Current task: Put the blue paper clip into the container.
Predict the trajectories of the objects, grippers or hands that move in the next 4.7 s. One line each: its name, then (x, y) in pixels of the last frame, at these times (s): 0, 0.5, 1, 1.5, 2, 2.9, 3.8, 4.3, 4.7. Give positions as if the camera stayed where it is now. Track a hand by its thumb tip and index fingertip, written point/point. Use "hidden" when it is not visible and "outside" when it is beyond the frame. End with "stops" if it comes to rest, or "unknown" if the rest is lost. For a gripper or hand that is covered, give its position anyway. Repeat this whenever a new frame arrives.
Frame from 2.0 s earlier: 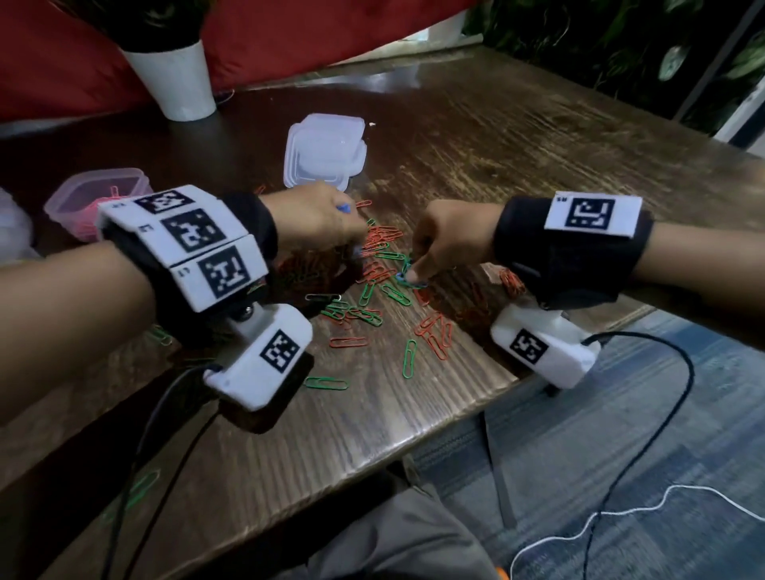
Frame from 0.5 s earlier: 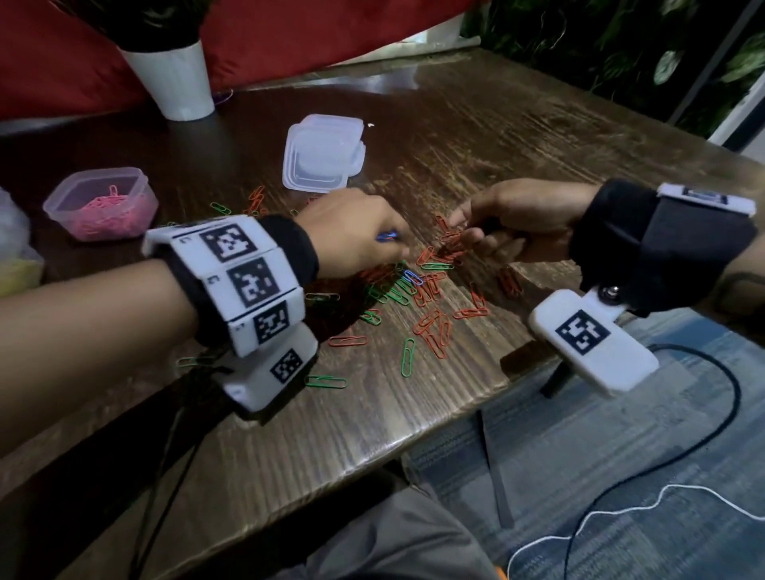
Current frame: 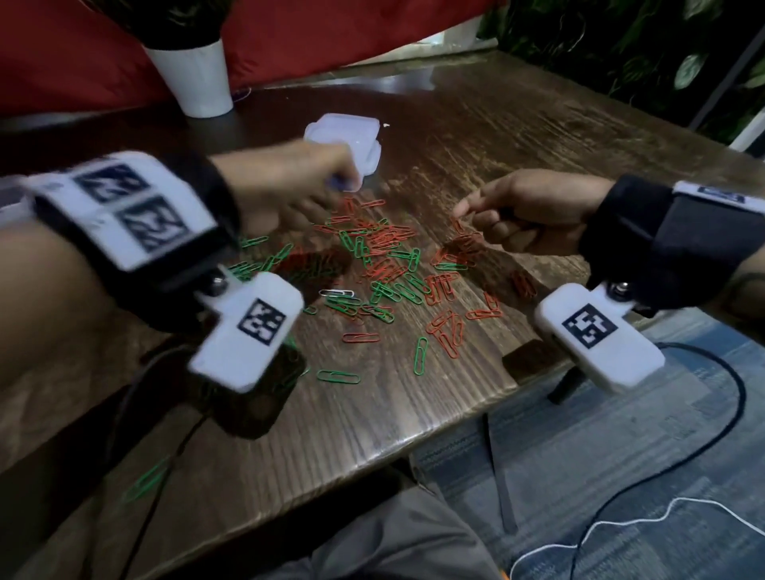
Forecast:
bunch of blue paper clips: (336, 182) (109, 221) outside outside outside outside hidden hidden hidden
white paper clip: (338, 293) (321, 291) (285, 244) (195, 273) outside hidden hidden hidden hidden
left hand: (355, 182)/(343, 191) (153, 211)/(142, 200) outside outside outside outside outside outside (97, 370)/(74, 345)
right hand: (474, 204)/(459, 213) (326, 298)/(334, 285) (299, 248)/(300, 245) (205, 278)/(207, 287) outside outside outside (168, 117)/(159, 146) (275, 292)/(264, 223)

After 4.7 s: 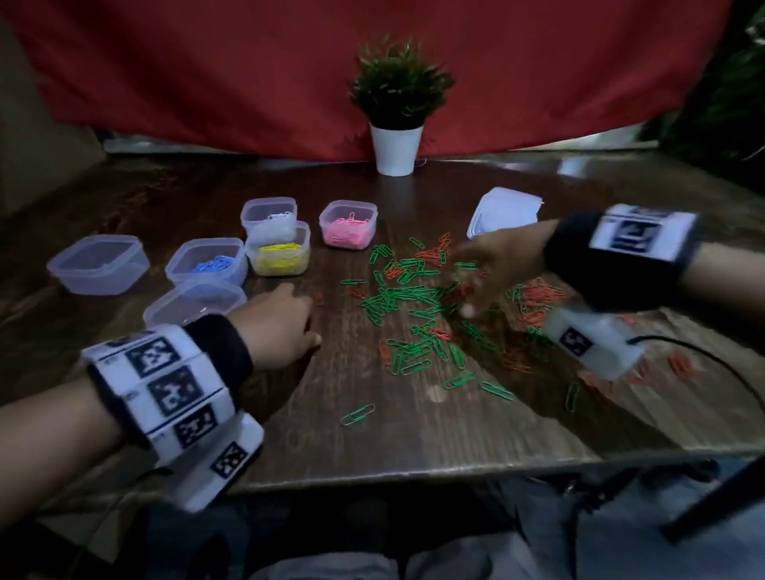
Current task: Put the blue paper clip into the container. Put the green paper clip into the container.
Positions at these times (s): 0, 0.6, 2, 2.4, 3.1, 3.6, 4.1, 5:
bunch of green paper clips: (400, 298) (400, 298) (418, 299) (338, 247) (198, 283) (202, 321) hidden hidden
bunch of green paper clips: hidden hidden hidden hidden hidden hidden (422, 340) (414, 320)
left hand: (323, 335)/(306, 315) (379, 328)/(385, 285) (419, 297)/(417, 289) (333, 261)/(334, 266) (190, 293)/(199, 285) (175, 284)/(193, 270) (407, 336)/(414, 295) (416, 324)/(401, 302)
right hand: (460, 313)/(450, 261) (419, 316)/(422, 269) (417, 309)/(432, 304) (342, 263)/(351, 263) (218, 290)/(212, 286) (293, 236)/(280, 231) (577, 334)/(558, 301) (411, 334)/(411, 303)

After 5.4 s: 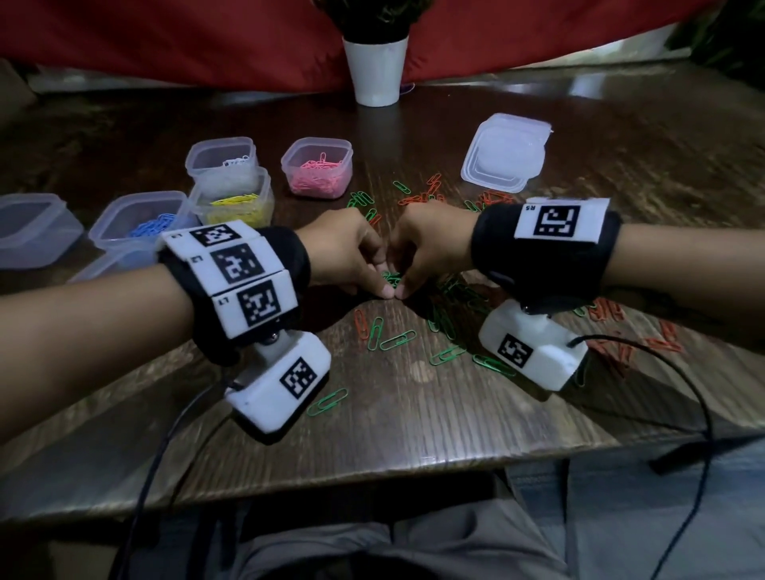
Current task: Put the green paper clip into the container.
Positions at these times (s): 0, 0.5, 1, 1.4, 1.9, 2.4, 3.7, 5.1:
bunch of green paper clips: (392, 277) (365, 237) (108, 255) (141, 294) hidden hidden hidden hidden
left hand: (394, 296)/(382, 279) (362, 256)/(354, 253) (106, 281)/(109, 274) (94, 272)/(104, 270) (110, 295)/(109, 272) (152, 301)/(135, 283) (382, 450)/(391, 282) (431, 291)/(430, 266)
right hand: (389, 295)/(388, 279) (367, 258)/(365, 245) (122, 271)/(109, 258) (97, 247)/(109, 236) (306, 183)/(293, 186) (151, 295)/(172, 274) (622, 186)/(626, 182) (451, 280)/(455, 272)

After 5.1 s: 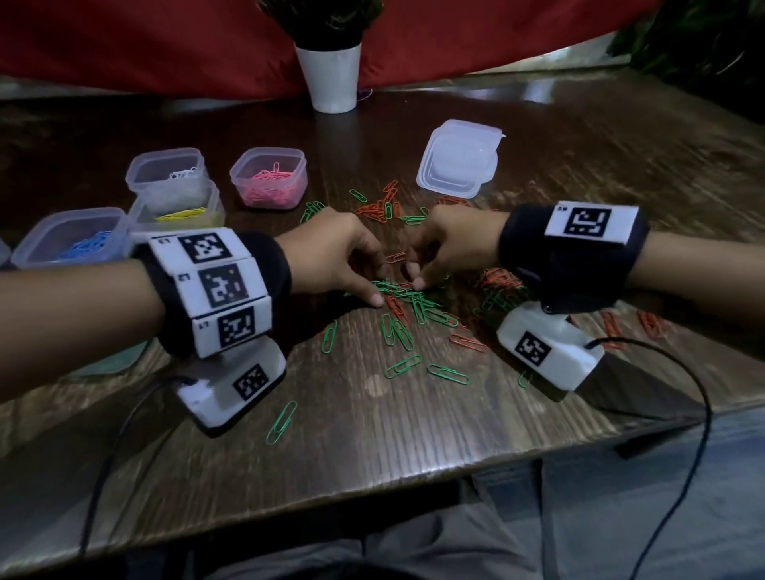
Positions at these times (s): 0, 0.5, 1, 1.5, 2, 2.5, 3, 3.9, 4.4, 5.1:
bunch of green paper clips: hidden hidden hidden hidden (385, 337) (385, 337) (367, 351) (338, 355) (356, 359) (381, 340)
left hand: (387, 301)/(385, 276) (389, 292)/(375, 279) (341, 311)/(331, 297) (365, 354)/(405, 322) (310, 318)/(324, 300) (296, 467)/(293, 298) (365, 421)/(333, 300) (347, 475)/(309, 312) (399, 467)/(335, 307) (416, 360)/(385, 313)
right hand: (407, 289)/(409, 281) (435, 271)/(437, 272) (425, 325)/(411, 320) (364, 297)/(383, 291) (413, 277)/(418, 263) (401, 377)/(417, 308) (376, 374)/(408, 296) (336, 372)/(353, 300) (354, 395)/(375, 324) (473, 360)/(466, 282)

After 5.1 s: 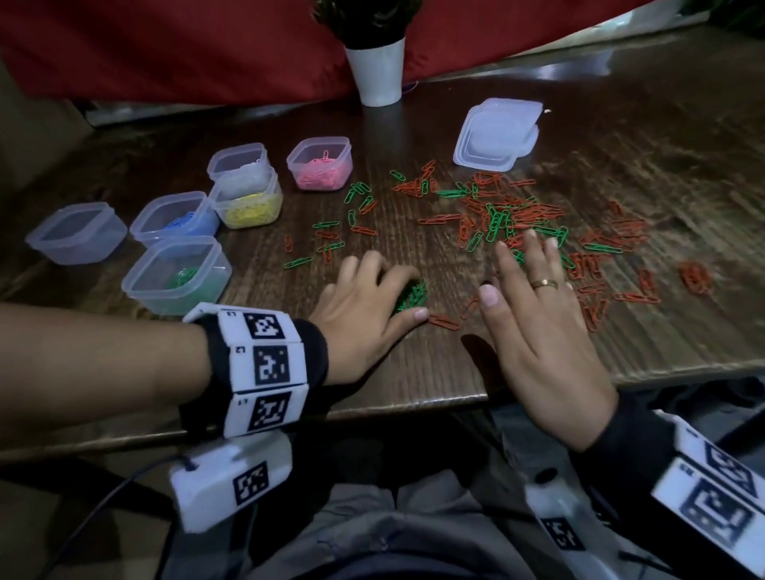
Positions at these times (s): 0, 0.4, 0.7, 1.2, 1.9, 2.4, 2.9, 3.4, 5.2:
bunch of green paper clips: (411, 295) (410, 285) (409, 277) (373, 280) (138, 188) (178, 274) (182, 278) hidden hidden
left hand: (439, 307)/(416, 273) (405, 301)/(406, 289) (407, 277)/(395, 277) (392, 266)/(378, 275) (177, 175)/(156, 182) (202, 262)/(179, 261) (192, 225)/(184, 230) (188, 272)/(187, 256) (265, 213)/(256, 209)
right hand: (483, 293)/(488, 236) (493, 291)/(494, 242) (499, 290)/(498, 236) (424, 278)/(436, 269) (391, 208)/(405, 224) (286, 210)/(336, 230) (222, 304)/(234, 287) (193, 234)/(190, 236) (334, 188)/(339, 182)

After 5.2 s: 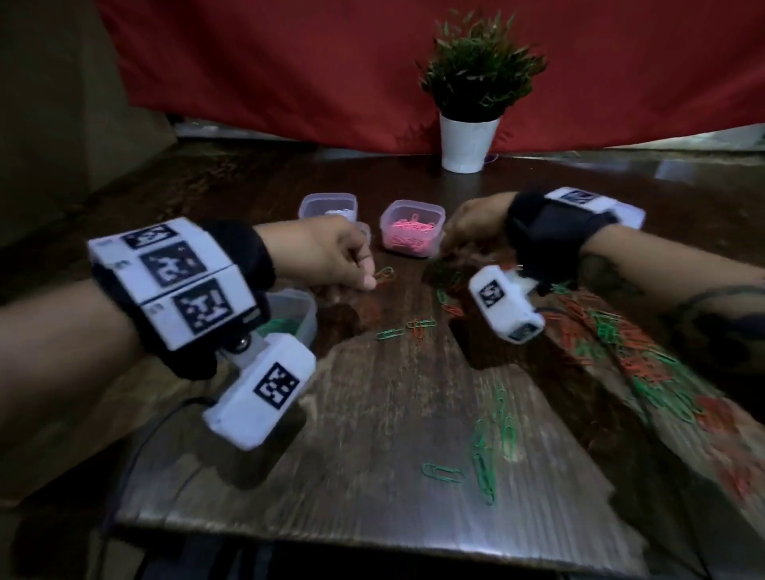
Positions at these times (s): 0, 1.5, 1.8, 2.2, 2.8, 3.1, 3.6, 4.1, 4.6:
orange paper clip: hidden (272, 329) hidden hidden hidden (268, 311) (295, 278) hidden hidden
left hand: (372, 284)/(369, 282) (267, 315)/(285, 309) (271, 318)/(274, 318) (268, 316)/(274, 309) (271, 314)/(253, 308) (271, 314)/(261, 309) (270, 318)/(276, 309) (288, 308)/(285, 297) (401, 339)/(394, 323)
right hand: (434, 263)/(444, 260) (288, 308)/(283, 305) (304, 268)/(302, 268) (315, 274)/(311, 275) (278, 305)/(275, 297) (273, 306)/(275, 304) (301, 276)/(296, 269) (570, 285)/(562, 282) (456, 268)/(463, 263)

